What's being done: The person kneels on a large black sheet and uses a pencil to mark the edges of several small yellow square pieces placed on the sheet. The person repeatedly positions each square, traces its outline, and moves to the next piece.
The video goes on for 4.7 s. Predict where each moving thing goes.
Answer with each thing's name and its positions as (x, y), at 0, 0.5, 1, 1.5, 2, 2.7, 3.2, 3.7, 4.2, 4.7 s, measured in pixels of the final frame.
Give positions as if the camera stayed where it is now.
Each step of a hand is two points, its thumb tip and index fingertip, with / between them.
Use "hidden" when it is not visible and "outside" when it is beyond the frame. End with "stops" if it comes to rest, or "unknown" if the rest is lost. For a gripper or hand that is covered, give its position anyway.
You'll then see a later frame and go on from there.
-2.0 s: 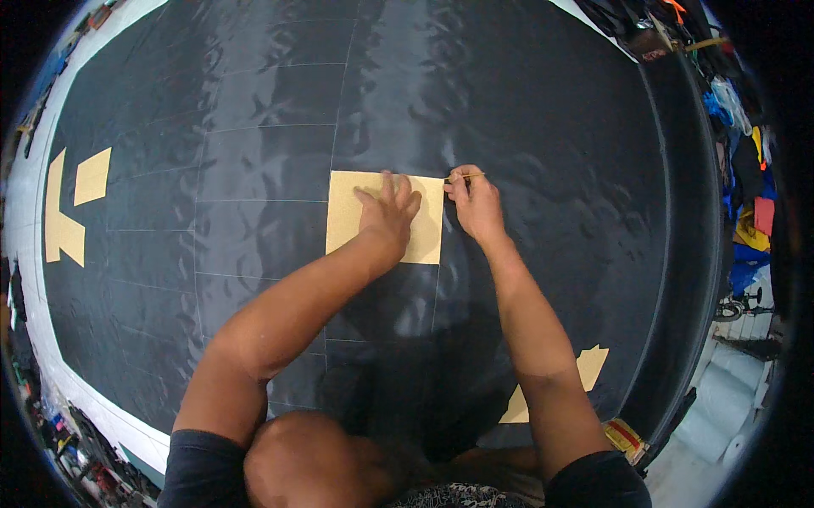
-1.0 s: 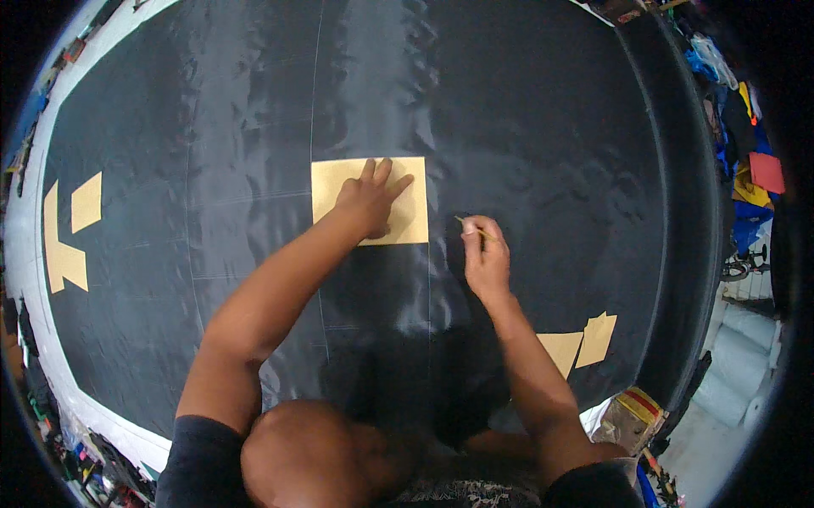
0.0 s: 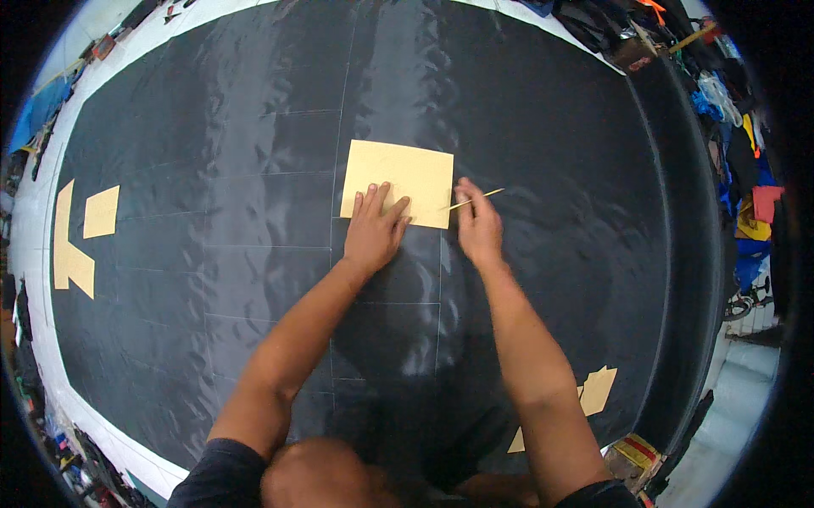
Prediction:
thin yellow pencil: (474, 199) (481, 204) (482, 205) (487, 206) (487, 207) (402, 130) (368, 135) (365, 131) (450, 139) (467, 145)
left hand: (404, 219)/(405, 197) (403, 218)/(404, 196) (402, 220)/(403, 197) (410, 220)/(408, 197) (410, 219)/(404, 183) (410, 221)/(387, 166) unknown
right hand: (459, 198)/(460, 190) (448, 212)/(466, 201) (447, 213)/(466, 200) (455, 214)/(473, 201) (455, 215)/(472, 201) (391, 122)/(386, 130) (356, 138)/(358, 139) (356, 132)/(358, 134) (442, 139)/(440, 142) (459, 143)/(456, 146)

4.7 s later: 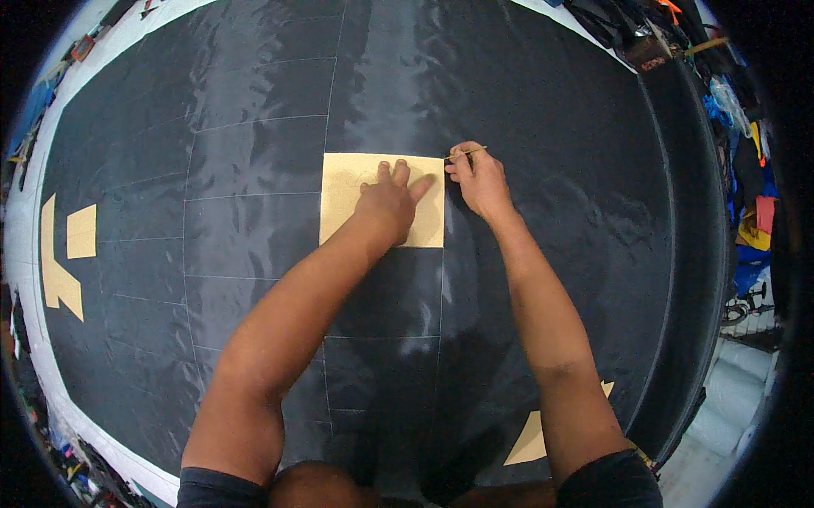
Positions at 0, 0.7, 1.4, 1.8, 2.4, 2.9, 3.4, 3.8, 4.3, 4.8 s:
yellow square paper template: (383, 199) (385, 203) (378, 169) (369, 139) (378, 129) stops
thin yellow pencil: (466, 152) (463, 252) (570, 234) (447, 160) (450, 146) stops
left hand: (393, 224)/(426, 176) (399, 224)/(436, 184) (380, 176)/(341, 147) (377, 169)/(332, 160) (392, 172)/(376, 149) stops
right hand: (456, 151)/(453, 153) (453, 257)/(451, 248) (560, 238)/(557, 232) (432, 170)/(432, 152) (437, 160)/(433, 142) stops

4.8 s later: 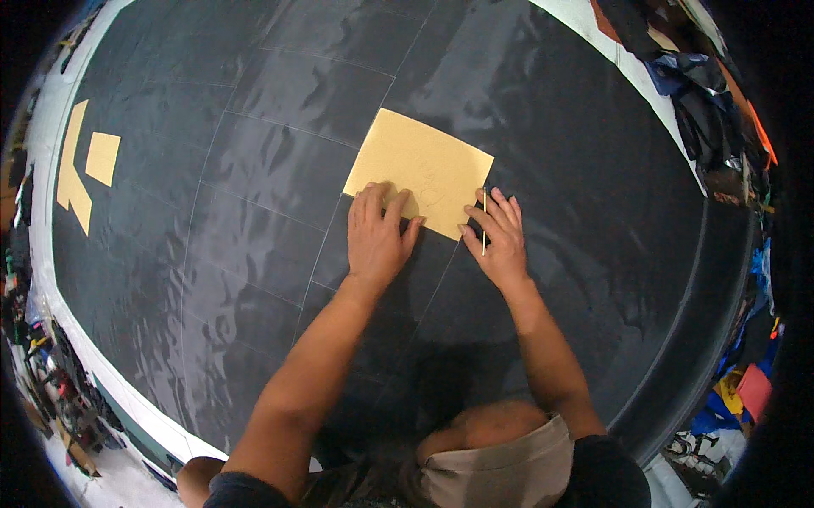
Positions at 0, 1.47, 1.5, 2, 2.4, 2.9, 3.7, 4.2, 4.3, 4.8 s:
yellow square paper template: (420, 173) (415, 173) (417, 174) (416, 173) (417, 172) (414, 173) (433, 114) (443, 97) (447, 101) (449, 100)
thin yellow pencil: (485, 220) (465, 140) (478, 145) (509, 161) (499, 169) (480, 230) (519, 174) (526, 165) stops
left hand: (419, 220)/(405, 189) (413, 213)/(418, 145) (411, 210)/(421, 143) (415, 206)/(467, 160) (417, 202)/(469, 161) (408, 208)/(464, 159) (431, 133)/(409, 137) (441, 135)/(433, 107) (443, 140)/(435, 111) (449, 143)/(438, 112)
right hand: (465, 228)/(469, 209) (454, 137)/(452, 131) (469, 145)/(466, 138) (504, 160)/(501, 156) (494, 172)/(496, 166) (478, 232)/(476, 223) (511, 166)/(512, 159) (496, 155)/(517, 152) (493, 155)/(519, 153) (490, 157)/(519, 152)

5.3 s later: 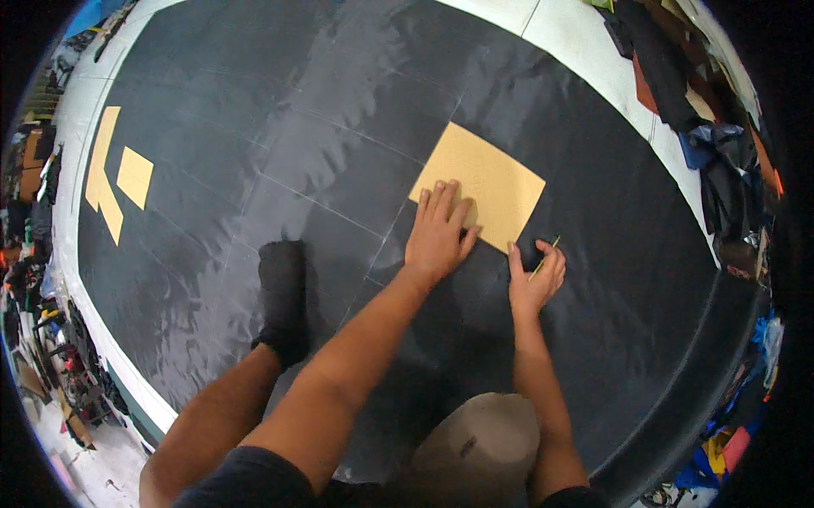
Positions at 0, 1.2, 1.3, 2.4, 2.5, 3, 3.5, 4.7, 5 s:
thin yellow pencil: (544, 258) (544, 261) (543, 259) (545, 203) (525, 171) (473, 124) (483, 137) (527, 228) (553, 228)
right hand: (512, 249)/(540, 244) (512, 248)/(539, 245) (511, 249)/(539, 245) (550, 203)/(552, 190) (522, 157)/(517, 152) (461, 120)/(464, 119) (470, 131)/(473, 130) (517, 237)/(521, 232) (548, 234)/(547, 227)

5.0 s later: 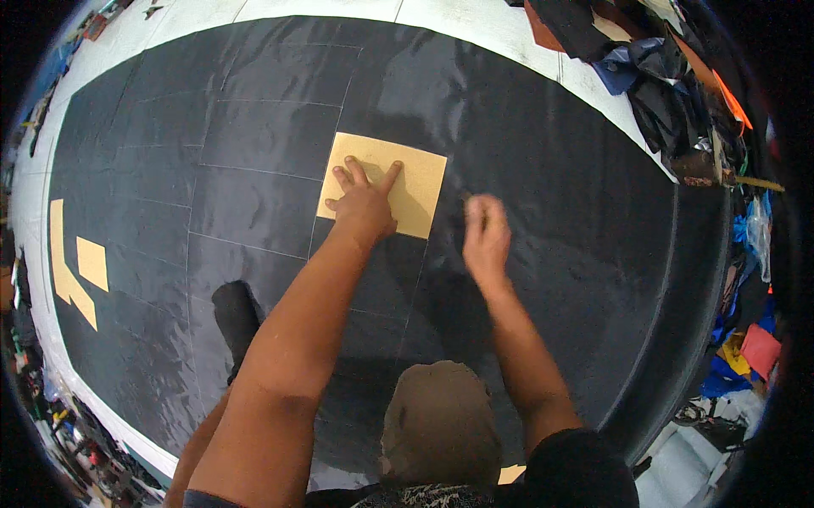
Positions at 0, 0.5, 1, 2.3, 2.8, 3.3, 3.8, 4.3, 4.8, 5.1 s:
yellow square paper template: (383, 184) (366, 128) (398, 112) stops
thin yellow pencil: (473, 199) (491, 183) (486, 186) (491, 199) (495, 196) (487, 168) (510, 161) (445, 89) (385, 68) (436, 83)
left hand: (391, 224)/(398, 164) (395, 149)/(348, 145) (415, 145)/(407, 116) (420, 160)/(407, 128) (424, 156)/(410, 124) stops
right hand: (470, 207)/(468, 200) (477, 179)/(483, 176) (472, 182)/(476, 179) (474, 194)/(478, 191) (476, 192)/(484, 189) (450, 167)/(474, 166) (518, 148)/(509, 141) (431, 83)/(428, 85) (374, 67)/(373, 70) (421, 78)/(421, 77)

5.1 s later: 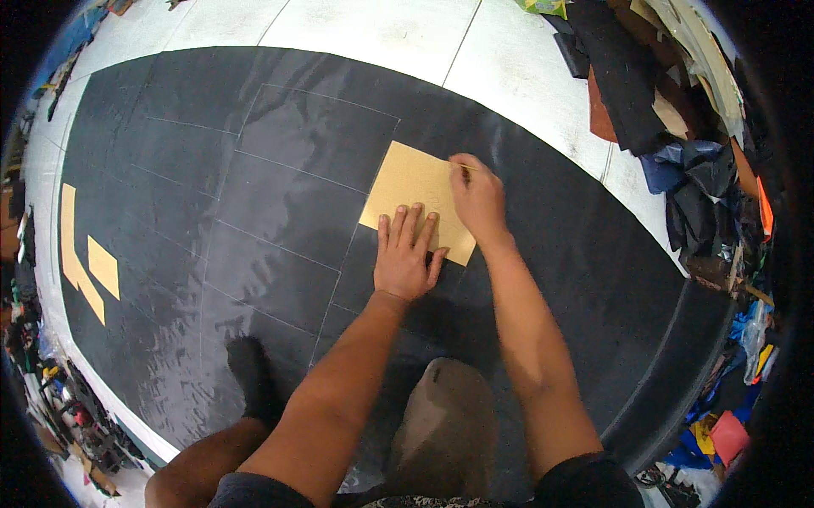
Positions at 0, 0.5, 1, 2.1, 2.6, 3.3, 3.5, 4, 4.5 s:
yellow square paper template: (429, 202) (430, 202) (430, 202) (446, 298) (449, 304) stops
thin yellow pencil: (471, 169) (512, 193) (500, 199) (521, 255) (489, 237) (381, 281) (371, 311) (360, 375) (352, 373)
left hand: (443, 250)/(434, 214) (440, 249)/(435, 215) (439, 250)/(443, 221) (450, 347)/(448, 330) (349, 448)/(331, 431) outside outside (306, 493)/(307, 478) (377, 428)/(346, 417)
right hand: (456, 162)/(457, 156) (501, 189)/(503, 189) (495, 202)/(500, 197) (496, 255)/(510, 247) (463, 239)/(477, 226) (376, 303)/(380, 283) (374, 331)/(374, 310) (355, 384)/(358, 371) (343, 380)/(350, 373)

